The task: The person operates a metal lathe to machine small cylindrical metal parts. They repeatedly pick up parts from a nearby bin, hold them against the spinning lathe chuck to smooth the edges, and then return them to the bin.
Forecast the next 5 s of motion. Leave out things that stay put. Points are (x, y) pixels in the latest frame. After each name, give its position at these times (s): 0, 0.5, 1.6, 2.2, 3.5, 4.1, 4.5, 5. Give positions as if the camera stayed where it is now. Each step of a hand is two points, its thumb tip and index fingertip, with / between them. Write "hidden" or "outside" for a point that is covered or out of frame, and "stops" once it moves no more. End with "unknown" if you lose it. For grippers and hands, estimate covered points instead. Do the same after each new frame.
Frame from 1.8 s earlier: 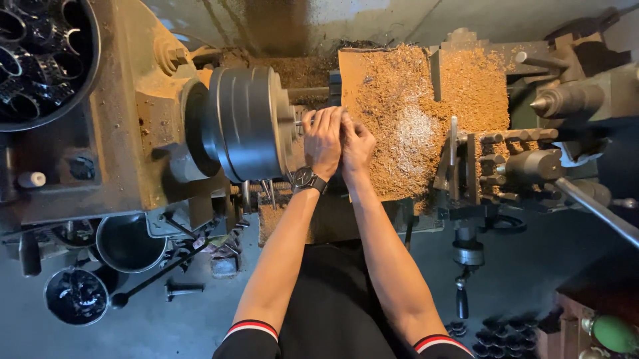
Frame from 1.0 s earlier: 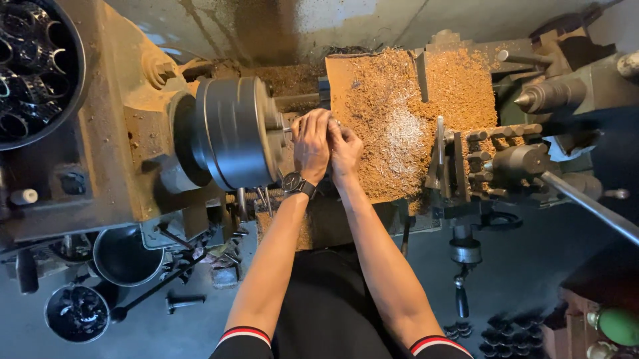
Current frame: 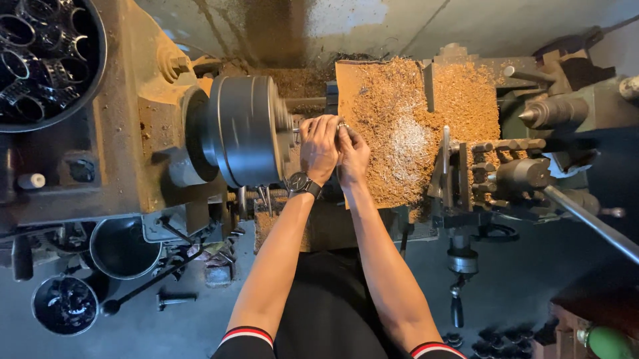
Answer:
small ribbed metal ring: (340, 124) (340, 122) (340, 124) hidden hidden (379, 172) (384, 173) (364, 177)
left hand: (340, 130)/(338, 116) (337, 129)/(338, 115) (337, 129)/(338, 116) (339, 130)/(338, 115) (337, 131)/(336, 113) (361, 179)/(364, 170) (365, 180)/(369, 170) (360, 185)/(360, 170)
right hand: (344, 126)/(337, 128) (343, 129)/(339, 125) (341, 125)/(335, 130) (342, 127)/(336, 128) (343, 122)/(337, 134) (376, 177)/(393, 158) (378, 181)/(394, 164) (368, 179)/(371, 166)

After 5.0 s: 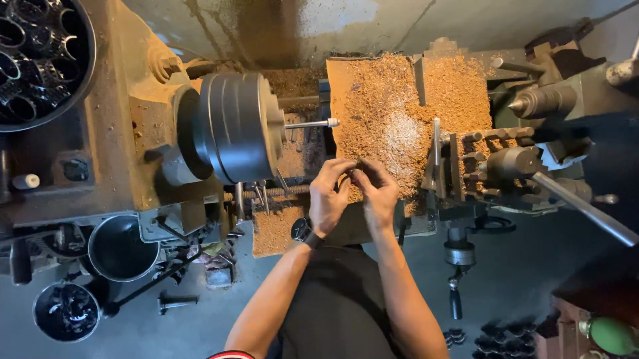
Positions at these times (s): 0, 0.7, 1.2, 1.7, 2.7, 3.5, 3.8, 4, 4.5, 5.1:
small ribbed metal ring: (355, 169) (332, 121) (333, 118) (333, 119) (333, 120) (331, 120) (332, 119) hidden hidden hidden
left hand: (351, 176)/(350, 161) (330, 129)/(332, 113) (331, 123)/(331, 108) stops
right hand: (359, 171)/(362, 159) (336, 123)/(331, 119) (336, 122)/(329, 122) (335, 119)/(328, 125) (335, 122)/(329, 120) (334, 123)/(329, 121) (334, 120)/(328, 129) (334, 120)/(327, 124) (335, 121)/(329, 132) (338, 121)/(331, 121)

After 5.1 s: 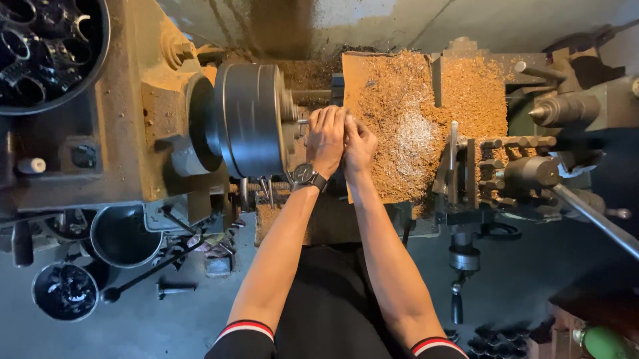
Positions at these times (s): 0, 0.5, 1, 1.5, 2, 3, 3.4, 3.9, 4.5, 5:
small ribbed metal ring: hidden (386, 158) (396, 187) (194, 259) hidden hidden hidden hidden hidden hidden
small ribbed metal ring: hidden hidden hidden hidden hidden outside (336, 192) (378, 140) (348, 122) (349, 117)
left hand: (344, 123)/(345, 108) (360, 176)/(360, 163) (379, 193)/(385, 182) (199, 265)/(183, 261) (117, 259)/(99, 257) (19, 27)/(11, 23) (326, 188)/(333, 188) (347, 161)/(341, 140) (342, 128)/(344, 113) (346, 126)/(346, 111)
right hand: (351, 120)/(343, 120) (381, 157)/(388, 149) (388, 195)/(407, 179) (323, 222)/(320, 215) (302, 216)/(301, 213) (341, 191)/(337, 182) (349, 210)/(353, 173) (382, 144)/(376, 138) (350, 128)/(346, 121) (350, 123)/(343, 125)

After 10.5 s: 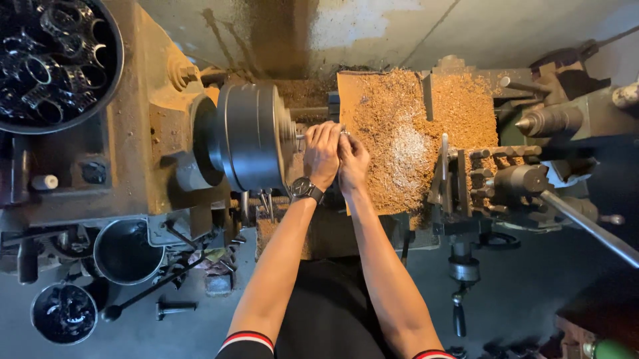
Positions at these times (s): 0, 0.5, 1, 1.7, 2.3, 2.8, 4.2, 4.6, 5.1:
small ribbed metal ring: (342, 132) (342, 130) (347, 138) (353, 150) (372, 190) (361, 187) (344, 131) stops
left hand: (339, 136)/(340, 121) (338, 136)/(338, 121) (338, 138)/(338, 121) (344, 161)/(344, 140) (353, 195)/(361, 186) (357, 196)/(353, 180) (339, 134)/(341, 121) stops
right hand: (344, 134)/(339, 136) (344, 134)/(337, 136) (343, 132)/(336, 137) (363, 130)/(356, 143) (368, 198)/(382, 180) (365, 204)/(374, 183) (347, 133)/(339, 134) stops

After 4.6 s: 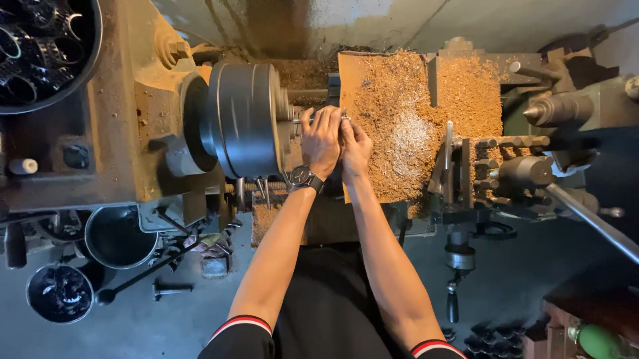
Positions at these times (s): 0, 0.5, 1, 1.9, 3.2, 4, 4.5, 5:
small ribbed metal ring: (343, 117) (344, 113) (343, 114) (345, 114) (343, 116) (358, 142) (394, 195) (368, 200)
left hand: (341, 121)/(342, 107) (338, 121)/(338, 104) (338, 121)/(339, 104) (340, 122)/(341, 106) (338, 121)/(339, 105) (346, 156)/(343, 129) (376, 199)/(379, 188) (363, 214)/(364, 199)
right hand: (347, 119)/(338, 120) (346, 118)/(337, 121) (343, 118)/(335, 125) (347, 118)/(338, 123) (346, 116)/(339, 120) (368, 124)/(362, 131) (389, 199)/(408, 182) (374, 226)/(395, 194)

